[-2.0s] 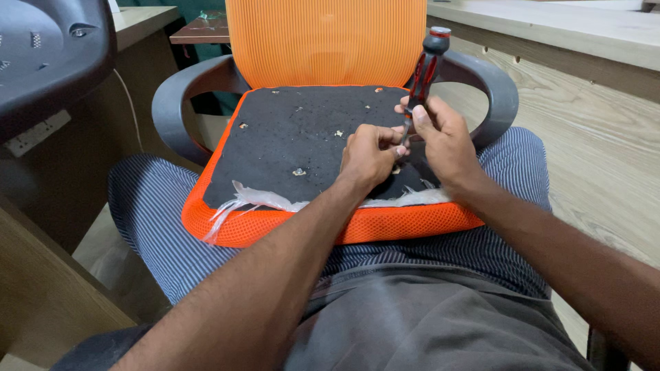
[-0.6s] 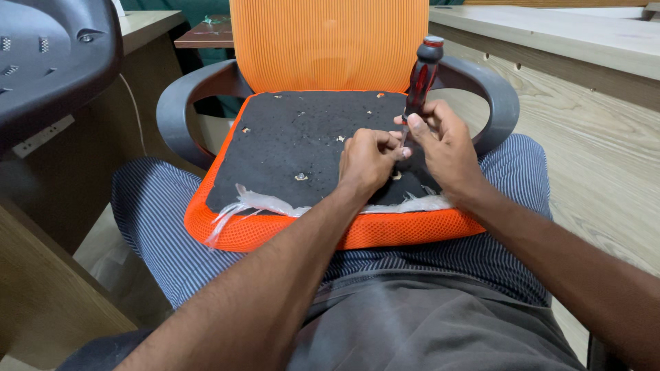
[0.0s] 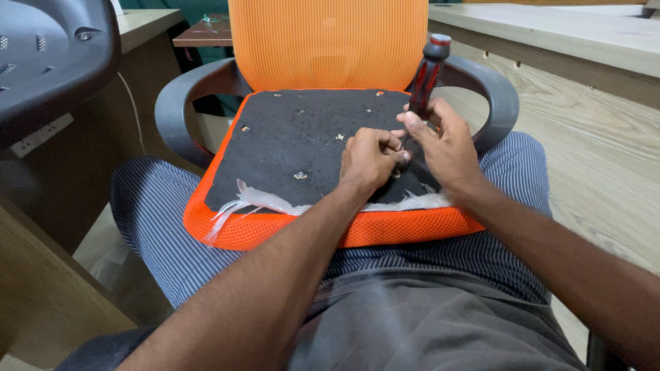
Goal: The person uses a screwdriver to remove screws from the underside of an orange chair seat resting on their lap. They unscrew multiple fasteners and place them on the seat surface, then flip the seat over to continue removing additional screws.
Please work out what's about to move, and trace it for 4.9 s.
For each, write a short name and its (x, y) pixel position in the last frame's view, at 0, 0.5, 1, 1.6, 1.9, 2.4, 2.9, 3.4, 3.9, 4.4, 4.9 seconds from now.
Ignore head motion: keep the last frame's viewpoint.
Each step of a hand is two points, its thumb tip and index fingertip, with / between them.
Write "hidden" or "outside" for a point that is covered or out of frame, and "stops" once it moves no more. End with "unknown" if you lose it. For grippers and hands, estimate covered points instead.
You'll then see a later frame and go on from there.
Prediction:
red and black screwdriver: (420, 99) (425, 102) (432, 98) (460, 98) (462, 100) (464, 98) (466, 101) (460, 102) (468, 111) (465, 116) (452, 107)
dark metal screw: (397, 169) (396, 169) hidden hidden hidden hidden hidden hidden (353, 155) stops
left hand: (407, 157)/(402, 150) (402, 168)/(396, 158) (401, 166)/(393, 160) (409, 168)/(390, 165) (406, 168)/(392, 164) (407, 161)/(395, 150) (348, 154)/(346, 152) (348, 173)/(350, 157) (292, 175)/(280, 160) (240, 164)/(222, 151) (242, 170)/(218, 170)
right hand: (407, 116)/(405, 114) (411, 119)/(408, 106) (421, 115)/(417, 107) (447, 107)/(444, 101) (448, 109)/(445, 103) (450, 108)/(448, 103) (448, 109)/(459, 100) (445, 111)/(457, 103) (457, 115)/(464, 111) (458, 114)/(451, 123) (442, 103)/(438, 111)

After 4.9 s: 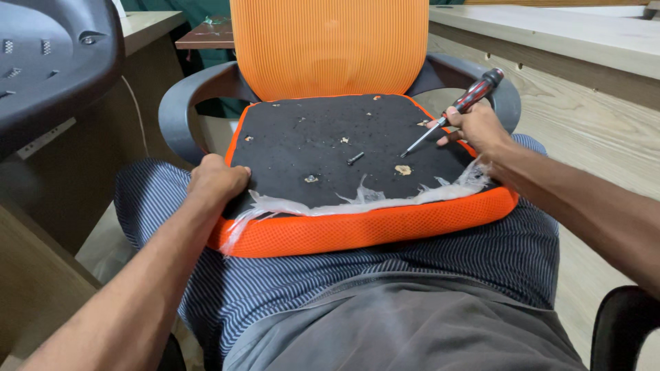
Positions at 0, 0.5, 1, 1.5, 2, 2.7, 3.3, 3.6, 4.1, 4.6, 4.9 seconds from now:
red and black screwdriver: (456, 109) (508, 93) (504, 92) (529, 102) (521, 103) (501, 104) (452, 96) (416, 126) (438, 128) (399, 111) (382, 110)
left hand: (247, 171)/(223, 170) (341, 161)/(324, 162) (400, 175)/(392, 144) (498, 202)/(492, 199) (452, 172)/(428, 185) (349, 192)/(341, 195) (322, 189)/(320, 189) (320, 189)/(320, 185) (318, 189)/(318, 179) (309, 179)/(313, 171) (308, 178)/(312, 173)
right hand: (446, 106)/(442, 113) (501, 92)/(497, 97) (494, 99)/(504, 83) (518, 108)/(523, 101) (510, 111)/(516, 106) (490, 113)/(495, 101) (438, 101)/(434, 108) (405, 125)/(411, 141) (422, 131)/(422, 133) (379, 118)/(385, 116) (358, 121)/(369, 114)

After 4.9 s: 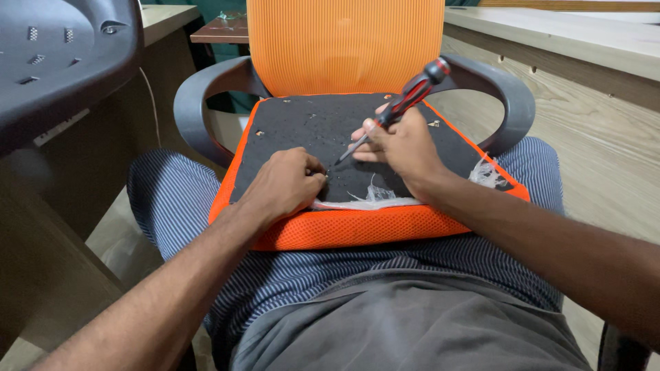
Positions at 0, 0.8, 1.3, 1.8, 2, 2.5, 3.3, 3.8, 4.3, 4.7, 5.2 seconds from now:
red and black screwdriver: (393, 111) (445, 86) (489, 65) (371, 120) (368, 116) (367, 118) (367, 115) (351, 111) (356, 114) stops
right hand: (369, 122)/(380, 115) (611, 10)/(600, 13) (479, 41)/(455, 55) (354, 133)/(361, 126) (352, 129)/(358, 122) (343, 141)/(356, 119) (345, 140)/(356, 119) (335, 138)/(345, 120) (337, 140)/(347, 119) stops

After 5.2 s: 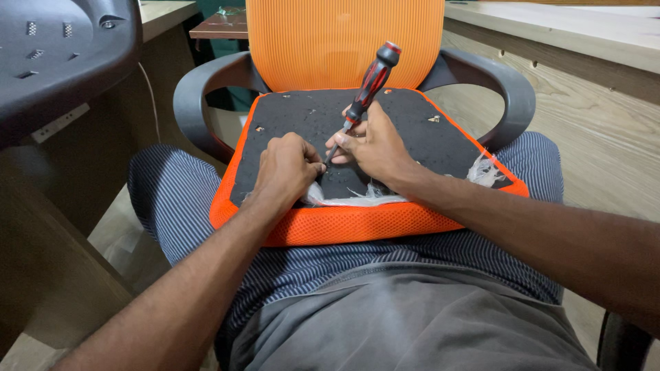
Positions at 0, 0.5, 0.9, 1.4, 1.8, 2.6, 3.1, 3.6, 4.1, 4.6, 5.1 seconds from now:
red and black screwdriver: (358, 107) (329, 100) (335, 100) stops
right hand: (339, 133)/(346, 113) (321, 132)/(321, 135) (322, 133)/(326, 135) (323, 133)/(327, 136) (323, 133)/(327, 136) (325, 143)/(327, 138) (321, 145)/(328, 143) (324, 141)/(322, 136) (322, 143)/(326, 139) stops

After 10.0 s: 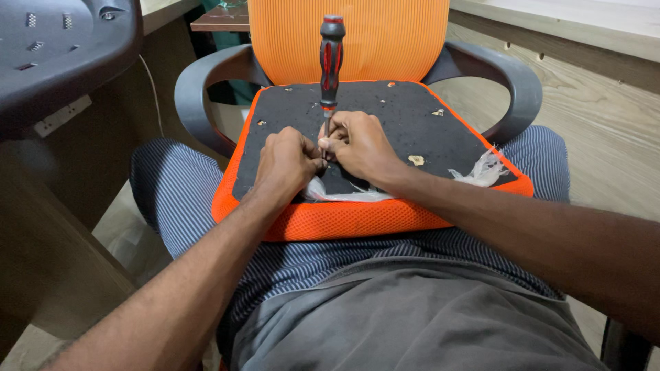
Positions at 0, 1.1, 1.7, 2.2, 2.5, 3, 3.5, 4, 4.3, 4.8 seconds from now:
red and black screwdriver: (329, 93) (345, 92) (329, 91) (317, 96) (325, 92) (335, 93) (333, 95) (326, 93) (328, 97) (329, 100)
left hand: (323, 165)/(318, 160) (330, 161)/(325, 154) (328, 164)/(321, 157) (331, 165)/(313, 157) (330, 144)/(330, 134) (331, 146)/(325, 138) (337, 149)/(321, 142) (333, 148)/(320, 147) (330, 144)/(330, 142) (333, 150)/(330, 143)
right hand: (323, 144)/(325, 141) (336, 89)/(333, 85) (320, 96)/(325, 91) (308, 107)/(312, 93) (323, 100)/(315, 98) (327, 97)/(330, 95) (331, 103)/(318, 107) (323, 106)/(324, 101) (321, 78)/(323, 75) (301, 57)/(318, 74)

